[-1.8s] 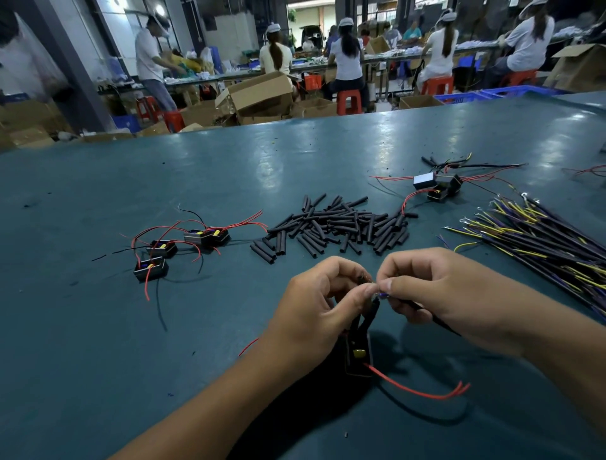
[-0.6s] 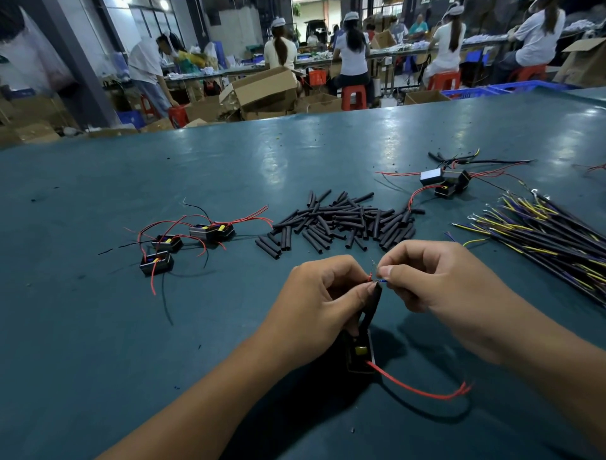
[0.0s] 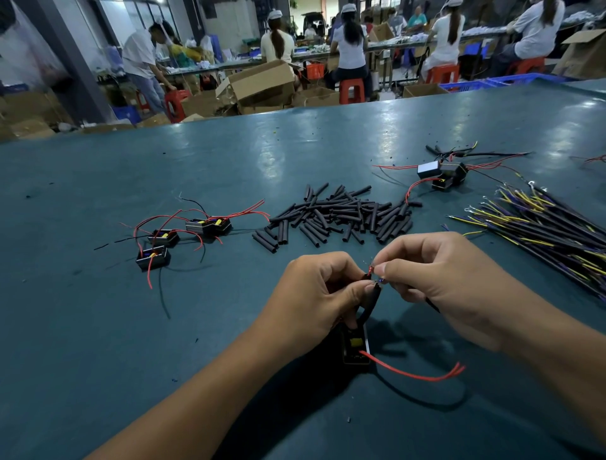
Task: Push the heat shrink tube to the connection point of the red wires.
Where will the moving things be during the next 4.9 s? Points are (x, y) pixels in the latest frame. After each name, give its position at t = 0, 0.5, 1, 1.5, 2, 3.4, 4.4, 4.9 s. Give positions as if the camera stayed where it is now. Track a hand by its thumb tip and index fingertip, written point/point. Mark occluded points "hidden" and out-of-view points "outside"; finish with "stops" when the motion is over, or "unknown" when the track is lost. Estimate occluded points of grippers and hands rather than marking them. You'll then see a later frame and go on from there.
black heat shrink tube: (371, 301) (370, 303) (371, 304) (367, 304) (365, 310) stops
left hand: (375, 285)/(366, 293) (370, 285)/(366, 295) (376, 290)/(371, 298) (360, 265)/(359, 272) (357, 269)/(356, 282) (354, 276)/(349, 267) (354, 270)/(349, 267) (355, 271)/(354, 285)
right hand: (374, 273)/(374, 277) (367, 274)/(370, 278) (368, 275)/(371, 281) (365, 273)/(375, 280) (363, 280)/(372, 288) stops

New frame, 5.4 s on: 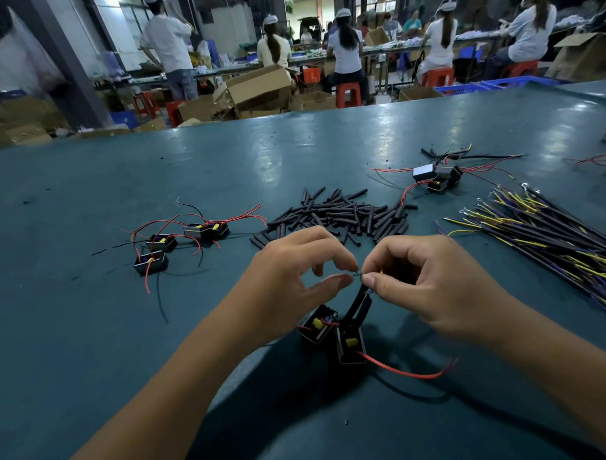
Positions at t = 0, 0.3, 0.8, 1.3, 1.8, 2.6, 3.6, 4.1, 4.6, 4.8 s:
black modules joined by red wires: (347, 340) (346, 341) (347, 341) (347, 341) (347, 339) (349, 331) (332, 327) (325, 327) (325, 324) (328, 322)
black cable with yellow and purple wires: hidden hidden (403, 271) (402, 269) (403, 271) (414, 264) (409, 274) (403, 277) (404, 270) (406, 267)
black heat shrink tube: (363, 310) (363, 311) (362, 310) (363, 309) (362, 310) (369, 299) (364, 299) (362, 303) (359, 300) (359, 296)
left hand: (346, 277)/(350, 268) (356, 274)/(351, 272) (359, 284)/(349, 290) (353, 267)/(348, 267) (353, 273)/(352, 288) (365, 290)/(365, 290) (354, 286)/(362, 291) (351, 291)/(359, 292) (352, 288)/(358, 285) (355, 283)/(366, 281)
right hand: (364, 281)/(368, 284) (365, 284)/(371, 289) (360, 283)/(371, 290) (361, 281)/(371, 288) (362, 282)/(369, 289) (372, 270)/(382, 276) (375, 278)/(378, 280) (374, 287)/(375, 289) (373, 281)/(375, 281) (378, 279)/(377, 278)

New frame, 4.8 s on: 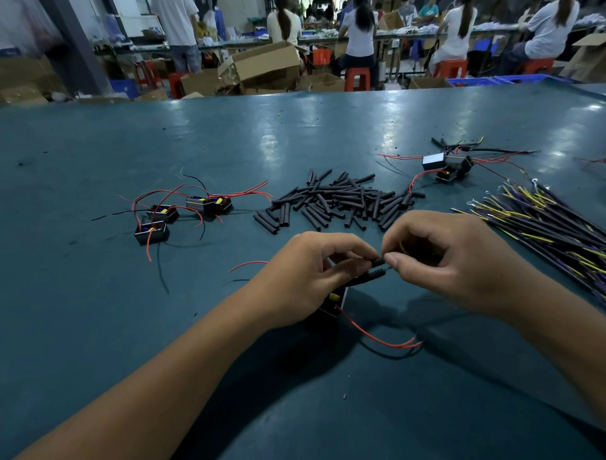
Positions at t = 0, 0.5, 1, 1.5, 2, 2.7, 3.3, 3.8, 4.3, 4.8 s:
black modules joined by red wires: (334, 301) (333, 309) (330, 312) (333, 303) (335, 303) (332, 304) (336, 304) (330, 306) (323, 340) (325, 342)
black cable with yellow and purple wires: (419, 250) (392, 251) (382, 253) (382, 245) (382, 242) (417, 250) (418, 261) (444, 297) (391, 234) (398, 244)
black heat shrink tube: (367, 277) (369, 268) (361, 270) (360, 263) (364, 254) (369, 254) (377, 255) (367, 251) (347, 258) (348, 253)
left hand: (364, 263)/(375, 263) (367, 258)/(372, 264) (364, 247)/(368, 251) (355, 260)/(358, 256) (372, 266)/(362, 253) (363, 257)/(367, 256) (369, 255)/(374, 257) (363, 253)/(372, 244) (365, 249)/(368, 243) (365, 244)/(368, 238)
right hand: (389, 260)/(388, 259) (395, 244)/(387, 232) (383, 250)/(381, 240) (387, 244)/(387, 241) (386, 242)/(380, 237) (380, 249)/(376, 244) (388, 243)/(392, 248) (396, 242)/(392, 239) (381, 246)/(390, 223) (379, 248)/(384, 240)

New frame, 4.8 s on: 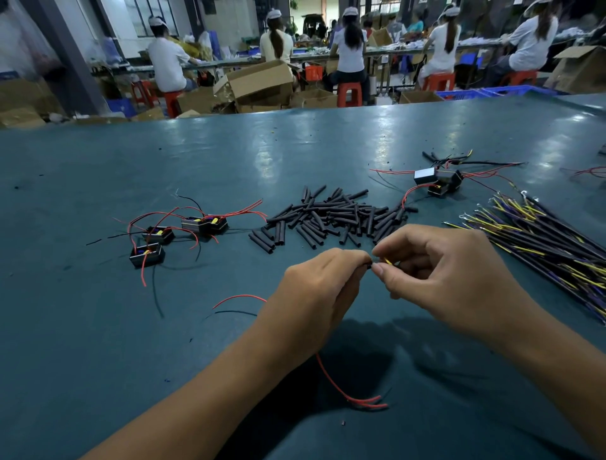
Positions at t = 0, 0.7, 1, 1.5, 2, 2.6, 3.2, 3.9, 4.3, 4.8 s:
black modules joined by red wires: (322, 365) (320, 357) (320, 357) (314, 356) (310, 354) (313, 360) (315, 359) (315, 363) (302, 361) (312, 357)
black cable with yellow and purple wires: (391, 264) (405, 260) (409, 259) (412, 268) (422, 280) (454, 312) (457, 316) stops
black heat shrink tube: (342, 273) (344, 267) (349, 265) (330, 278) hidden hidden hidden (359, 282) (357, 285) (353, 286)
left hand: (358, 264)/(362, 258) (358, 259)/(356, 248) (356, 256)/(362, 245) (352, 256)/(358, 248) (350, 257)/(357, 251) (358, 267)/(372, 256) (357, 268)/(375, 260) (367, 279)/(369, 267) (371, 290)/(367, 274) (370, 287)/(365, 277)
right hand: (372, 268)/(377, 259) (373, 261)/(376, 259) (375, 255)/(372, 250) (378, 254)/(368, 242) (384, 243)/(373, 235) (381, 268)/(384, 282) (385, 276)/(385, 288) (376, 282)/(390, 294) (380, 275)/(389, 299) (376, 274)/(387, 281)

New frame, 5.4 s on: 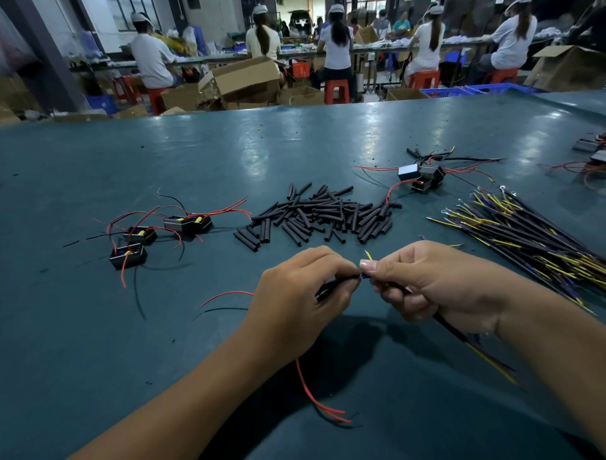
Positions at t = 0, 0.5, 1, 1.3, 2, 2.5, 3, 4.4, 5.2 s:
black modules joined by red wires: (299, 368) (295, 340) (288, 340) (288, 336) (277, 361) (275, 363) (270, 363) (274, 372) (276, 380)
black cable with yellow and purple wires: (438, 318) (430, 323) (425, 326) (418, 323) (422, 334) (427, 333) (430, 332) (433, 325) (437, 314)
left hand: (350, 275)/(351, 274) (342, 283)/(344, 281) (343, 284)/(343, 279) (343, 287)/(344, 278) (339, 289)/(339, 285) (336, 290)/(337, 288) (336, 290)/(336, 288) (348, 287)/(345, 281) (352, 283)/(350, 284)
right hand: (358, 268)/(378, 293) (353, 278)/(356, 294) (350, 277)/(359, 290) (344, 271)/(354, 289) (346, 275)/(356, 292) (347, 281)/(358, 299) (348, 279)/(362, 296) (355, 278)/(369, 290) (357, 273)/(367, 289)

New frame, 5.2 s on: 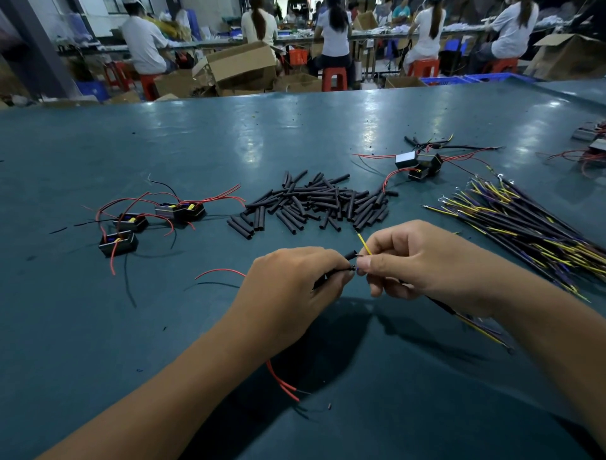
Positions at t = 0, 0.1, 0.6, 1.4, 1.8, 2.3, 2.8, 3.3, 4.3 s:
black cable with yellow and purple wires: (436, 302) (439, 301) (433, 314) (428, 324) (429, 329) (432, 304) (425, 303) (401, 263) (400, 264)
black heat shrink tube: (331, 272) (333, 272) (332, 279) (333, 290) (335, 292) (334, 278) (330, 277) (325, 267) (327, 269)
left hand: (349, 270)/(347, 271) (349, 272)/(347, 272) (343, 285)/(341, 280) (343, 291)/(341, 289) (345, 294)/(343, 291) (347, 276)/(348, 278) (351, 275)/(349, 280) (342, 263)/(346, 271) (349, 269)/(349, 273)
right hand: (354, 260)/(364, 276) (355, 264)/(363, 274) (355, 280)/(358, 296) (358, 288)/(362, 299) (355, 293)/(364, 301) (360, 268)/(369, 280) (356, 263)/(364, 276) (356, 268)/(356, 267) (355, 265)/(355, 263)

